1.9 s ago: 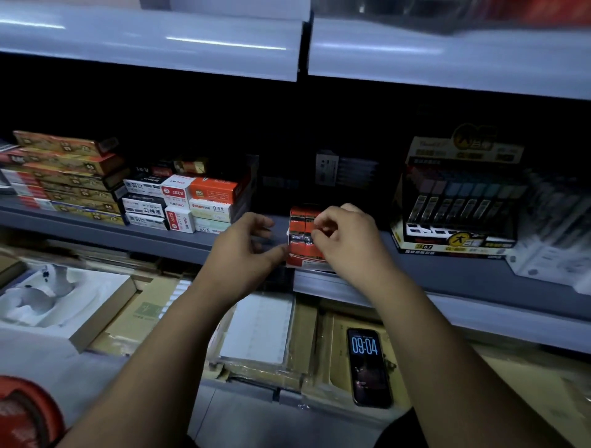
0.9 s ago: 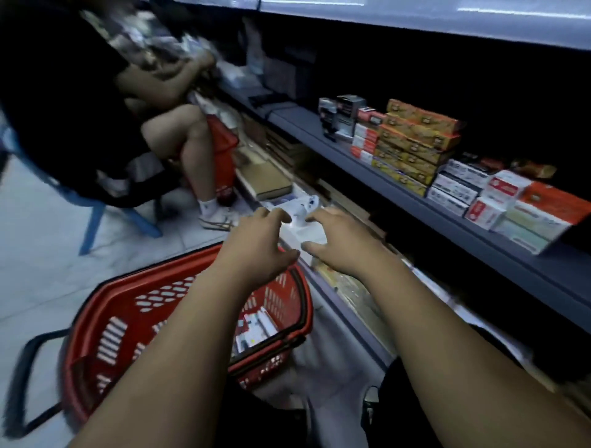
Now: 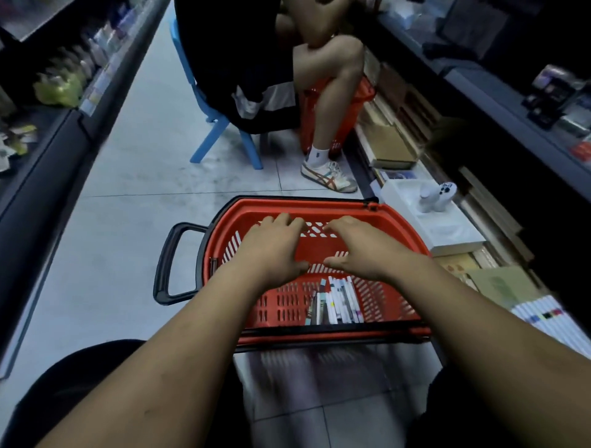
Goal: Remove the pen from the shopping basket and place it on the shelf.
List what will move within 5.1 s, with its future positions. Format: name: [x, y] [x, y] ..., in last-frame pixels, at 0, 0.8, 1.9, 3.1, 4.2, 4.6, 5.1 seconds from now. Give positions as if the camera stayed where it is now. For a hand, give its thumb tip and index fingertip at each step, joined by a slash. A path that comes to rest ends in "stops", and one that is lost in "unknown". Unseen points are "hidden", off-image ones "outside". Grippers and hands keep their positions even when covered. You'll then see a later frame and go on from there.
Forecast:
left hand: [311, 263]/[305, 220] [316, 300]/[320, 286] [313, 314]/[314, 291] [297, 299]/[300, 296] [281, 273]/[290, 278] [278, 269]/[297, 283] [310, 299]/[310, 294]
right hand: [322, 261]/[323, 223] [341, 293]/[336, 274] [318, 303]/[318, 293] [326, 302]/[323, 296] [300, 295]/[303, 296] [297, 289]/[298, 298] [310, 290]/[314, 297]

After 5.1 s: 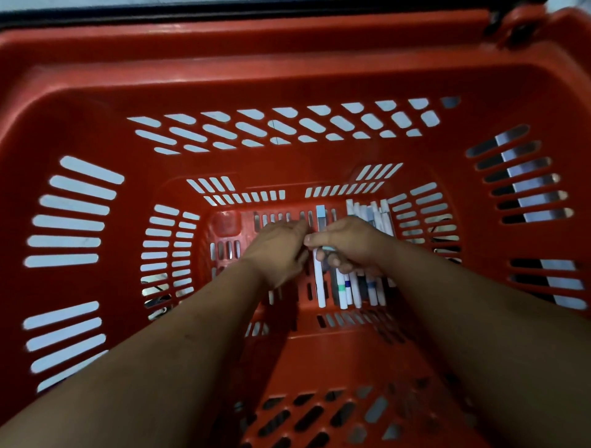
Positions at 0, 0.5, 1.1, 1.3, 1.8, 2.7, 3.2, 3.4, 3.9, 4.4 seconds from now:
bunch of pencil lead cases with pastel caps: [307, 244] [294, 208] [280, 250] [277, 250] [275, 243] [271, 243] [295, 245] [281, 238] [278, 241] [278, 243]
left hand: [307, 247]/[309, 237] [311, 211]/[313, 205] [298, 246]/[302, 262] [296, 253]/[301, 257] [294, 204]/[297, 240] [295, 246]/[287, 247] [310, 250]/[310, 255] [291, 238]/[295, 240] [288, 235]/[292, 241] [293, 238]/[293, 243]
right hand: [306, 237]/[314, 249] [312, 228]/[327, 232] [309, 227]/[325, 229] [310, 227]/[324, 229] [285, 234]/[288, 236] [327, 246]/[321, 232] [348, 249]/[345, 252] [350, 291]/[344, 280] [356, 250]/[362, 234] [344, 248]/[339, 225]

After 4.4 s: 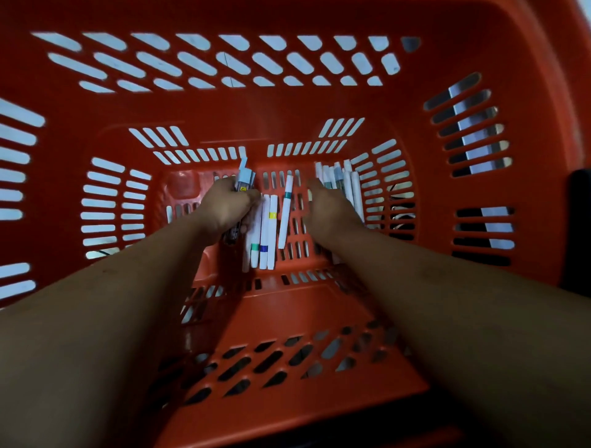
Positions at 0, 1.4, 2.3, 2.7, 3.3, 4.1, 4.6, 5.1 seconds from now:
bunch of pencil lead cases with pastel caps: [239, 203] [240, 206] [267, 203] [274, 204] [261, 201] [266, 196] [269, 204] [267, 201]
left hand: [255, 198]/[255, 203] [259, 201]/[257, 207] [279, 149]/[292, 185] [303, 198]/[295, 207] [290, 202]/[274, 209] [295, 184]/[296, 193] [297, 197]/[286, 204] [295, 196]/[286, 207]
right hand: [307, 208]/[302, 185] [308, 233]/[318, 238] [265, 186]/[284, 201] [322, 200]/[324, 204] [314, 218]/[329, 212] [261, 216]/[284, 224] [333, 219]/[351, 209] [330, 218]/[337, 219]

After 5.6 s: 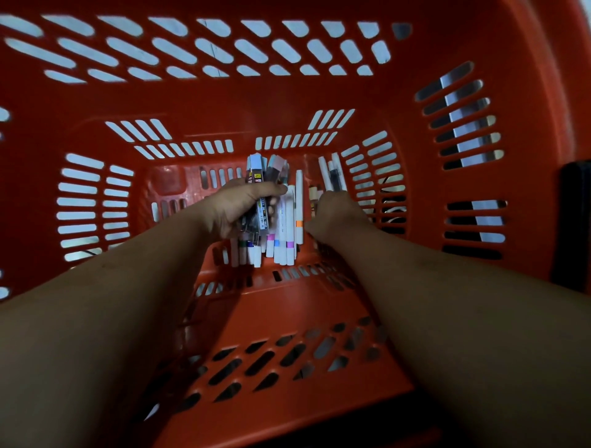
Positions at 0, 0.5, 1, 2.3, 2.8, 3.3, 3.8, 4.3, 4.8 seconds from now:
bunch of pencil lead cases with pastel caps: [260, 198] [255, 191] [248, 193] [166, 14] hidden hidden hidden hidden hidden
left hand: [285, 194]/[276, 203] [283, 168]/[291, 187] [272, 193]/[271, 197] [264, 66]/[262, 80] unknown
right hand: [311, 218]/[319, 210] [269, 190]/[278, 192] [298, 182]/[300, 190] outside/[298, 4] unknown

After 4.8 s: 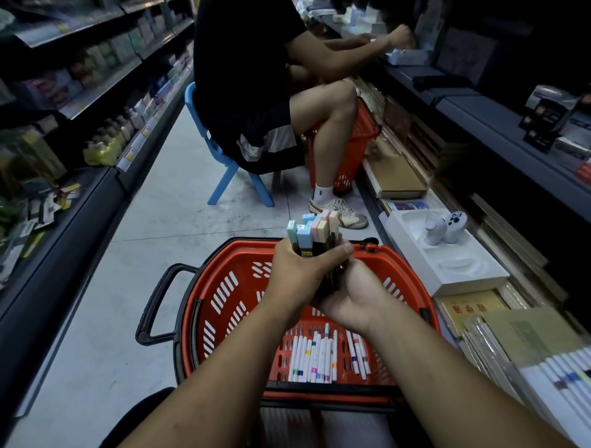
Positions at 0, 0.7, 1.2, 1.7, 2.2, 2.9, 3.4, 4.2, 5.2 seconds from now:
bunch of pencil lead cases with pastel caps: [318, 249] [322, 252] [287, 276] [300, 302] [578, 298] hidden outside outside outside
left hand: [350, 250]/[339, 233] [353, 260]/[346, 234] [308, 266]/[305, 265] [342, 301]/[323, 302] outside unknown
right hand: [329, 240]/[299, 243] [329, 246]/[304, 243] [308, 282]/[291, 288] [362, 336]/[372, 288] outside unknown

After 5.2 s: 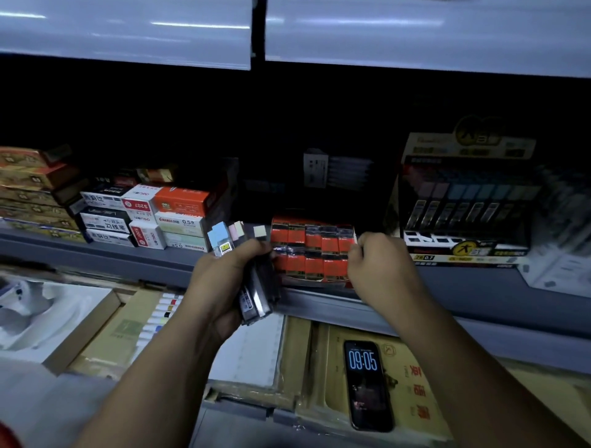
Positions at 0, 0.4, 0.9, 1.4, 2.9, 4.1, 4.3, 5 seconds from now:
red tray of small refill boxes: [312, 252] [288, 236] [292, 238] [268, 234] stops
black and yellow pencil lead display box: [466, 200] [466, 200] [466, 200] [459, 201] [395, 216] [405, 216] stops
bunch of pencil lead cases with pastel caps: [246, 270] [237, 245] [274, 257] [372, 257] [285, 275] [339, 280] [348, 281] [367, 286]
pencil lead case with a cream cap: [266, 264] [255, 238] [292, 254] [391, 258] [306, 276] [464, 224] [477, 225] [481, 231]
left hand: [270, 247]/[269, 245] [254, 222]/[248, 223] [299, 242]/[297, 240] [400, 243]/[395, 239] [319, 265]/[313, 259] [372, 262]/[371, 270] [382, 265]/[379, 272] [405, 270]/[392, 273]
right hand: [359, 244]/[360, 269] [328, 226]/[326, 244] [323, 231]/[327, 225] [501, 245]/[512, 235] [402, 266]/[400, 253] [467, 228]/[456, 226] [483, 229]/[473, 233] [486, 235]/[490, 252]

